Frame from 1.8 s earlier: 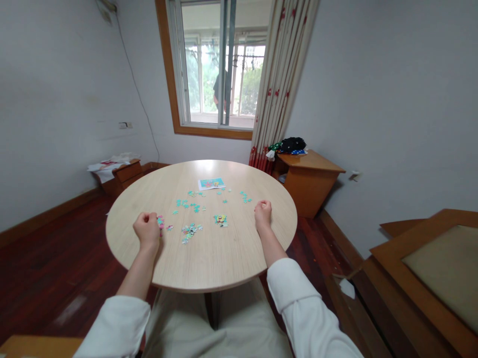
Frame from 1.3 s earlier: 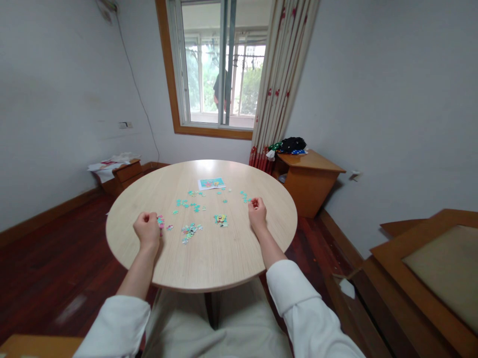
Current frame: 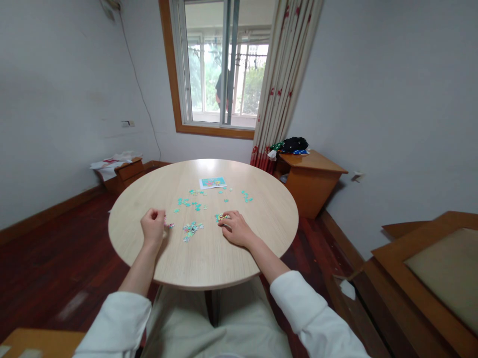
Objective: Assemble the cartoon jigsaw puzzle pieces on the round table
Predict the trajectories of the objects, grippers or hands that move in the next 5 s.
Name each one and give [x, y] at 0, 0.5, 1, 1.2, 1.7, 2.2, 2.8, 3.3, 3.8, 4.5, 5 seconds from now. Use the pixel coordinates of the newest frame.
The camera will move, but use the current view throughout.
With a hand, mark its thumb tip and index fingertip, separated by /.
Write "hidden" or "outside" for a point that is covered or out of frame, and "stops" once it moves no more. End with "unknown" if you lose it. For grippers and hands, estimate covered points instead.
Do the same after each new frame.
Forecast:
pale multicolored puzzle piece: hidden hidden hidden [191, 223] [206, 219] [214, 217] [215, 218] [216, 221] stops
left hand: [166, 211]/[164, 217] [198, 232]/[195, 230] [197, 227]/[194, 230] [191, 220]/[189, 226] [208, 218]/[207, 219] [216, 217]/[215, 215] [215, 219]/[215, 215] [214, 221]/[215, 222] stops
right hand: [224, 228]/[218, 226] [222, 228]/[218, 225] [222, 229]/[219, 226] [222, 224]/[219, 219] [228, 215]/[225, 211] [230, 214]/[226, 210] [227, 216]/[221, 216] [226, 217]/[222, 216] [226, 217]/[222, 216] [229, 222]/[222, 222] [227, 224]/[221, 222]

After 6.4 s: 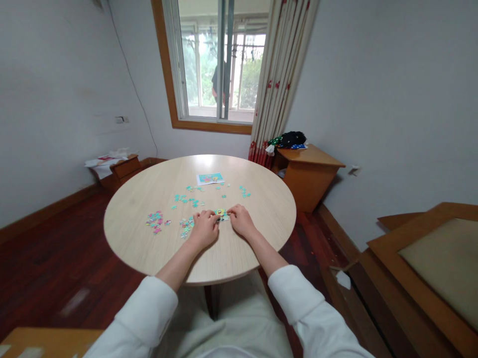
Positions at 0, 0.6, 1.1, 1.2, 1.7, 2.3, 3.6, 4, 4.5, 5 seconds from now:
left hand: [214, 224]/[221, 219] [211, 219]/[215, 222] [209, 219]/[214, 221] [209, 220]/[214, 222] [210, 220]/[215, 223] [210, 222]/[216, 221] [209, 219]/[214, 221] [196, 212]/[201, 214] [179, 210]/[183, 212] [177, 209]/[181, 210]
right hand: [232, 213]/[225, 214] [234, 214]/[227, 217] [232, 214]/[226, 217] [233, 214]/[226, 216] [232, 215]/[224, 217] [231, 215]/[223, 216] [231, 216]/[224, 219] [234, 211]/[226, 211] [233, 205]/[226, 206] [235, 202]/[229, 203]

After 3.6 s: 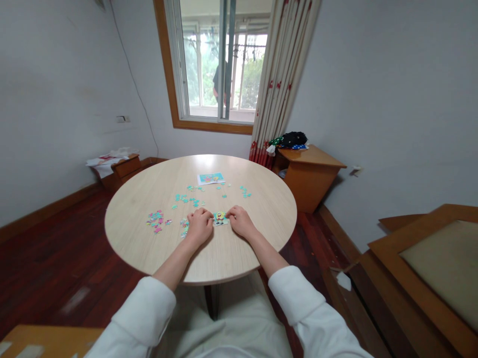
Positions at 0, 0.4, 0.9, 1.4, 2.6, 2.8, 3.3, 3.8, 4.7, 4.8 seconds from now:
left hand: [209, 219]/[214, 221] [196, 212]/[201, 213] [179, 209]/[183, 211] [178, 209]/[182, 210] [158, 195]/[161, 196] [156, 195]/[160, 196] [152, 204]/[155, 206] [171, 185]/[174, 187] [175, 189]/[176, 191] [175, 189]/[176, 192]
right hand: [232, 216]/[224, 219] [234, 211]/[227, 211] [233, 205]/[227, 206] [235, 202]/[229, 203] [235, 197]/[230, 198] [234, 197]/[229, 198] [232, 198]/[228, 200] [232, 193]/[229, 195] [254, 184]/[250, 185] [253, 185]/[250, 186]

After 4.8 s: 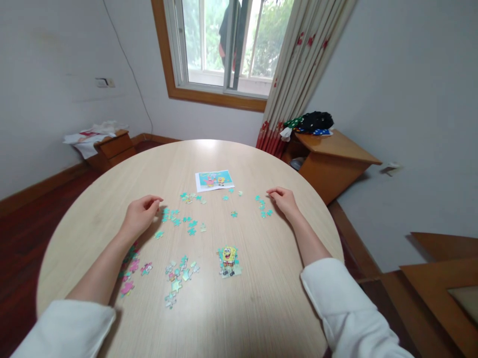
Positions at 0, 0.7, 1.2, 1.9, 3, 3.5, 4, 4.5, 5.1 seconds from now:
teal puzzle piece: [262, 203] [262, 203] [262, 203] [263, 199] [235, 217] [228, 230] [228, 236] [228, 240] [228, 242]
right hand: [272, 194]/[267, 193] [266, 199]/[260, 198] [262, 203]/[260, 200] [262, 202]/[261, 199] [234, 218]/[236, 217] [227, 231]/[231, 228] [227, 236]/[227, 232] [229, 241]/[229, 239] [230, 242]/[230, 242]

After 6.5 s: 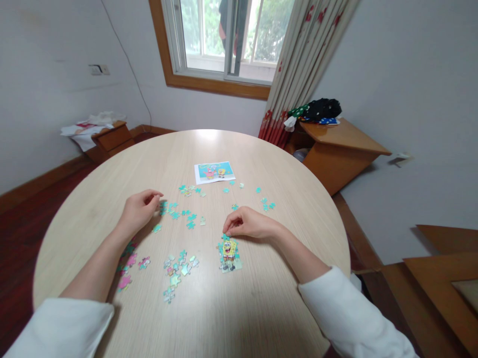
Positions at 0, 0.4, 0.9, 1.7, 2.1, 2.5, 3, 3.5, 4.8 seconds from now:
left hand: [160, 197]/[163, 198] [159, 197]/[163, 198] [159, 197]/[163, 198] [159, 197]/[162, 198] [159, 197]/[163, 198] [159, 197]/[163, 198] [158, 197]/[163, 198] [159, 197]/[163, 198] [131, 184]/[140, 189]
right hand: [226, 236]/[225, 237] [227, 236]/[225, 238] [228, 236]/[224, 239] [229, 228]/[227, 229] [228, 237]/[224, 223] [225, 250]/[213, 211] [245, 207]/[240, 207] [248, 206]/[240, 207] [251, 206]/[240, 211]

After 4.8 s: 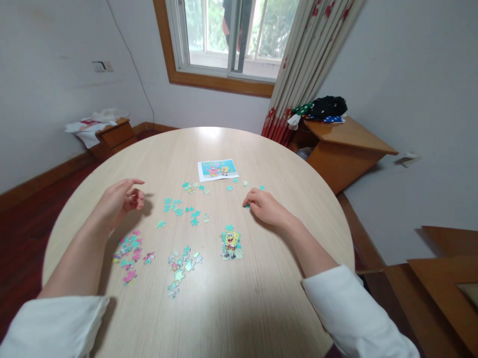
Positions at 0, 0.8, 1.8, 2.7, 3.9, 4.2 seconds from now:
bunch of pink and teal puzzle pieces: [132, 242] [132, 246] [141, 228] stops
left hand: [135, 180]/[144, 185] [134, 196]/[140, 212] [122, 181]/[137, 193] [99, 183]/[105, 185] [101, 185]/[98, 189] [102, 185]/[98, 190]
right hand: [254, 204]/[243, 209] [251, 205]/[241, 209] [262, 192]/[251, 191] [276, 193]/[273, 195] [277, 199]/[273, 197] [277, 200]/[272, 197]

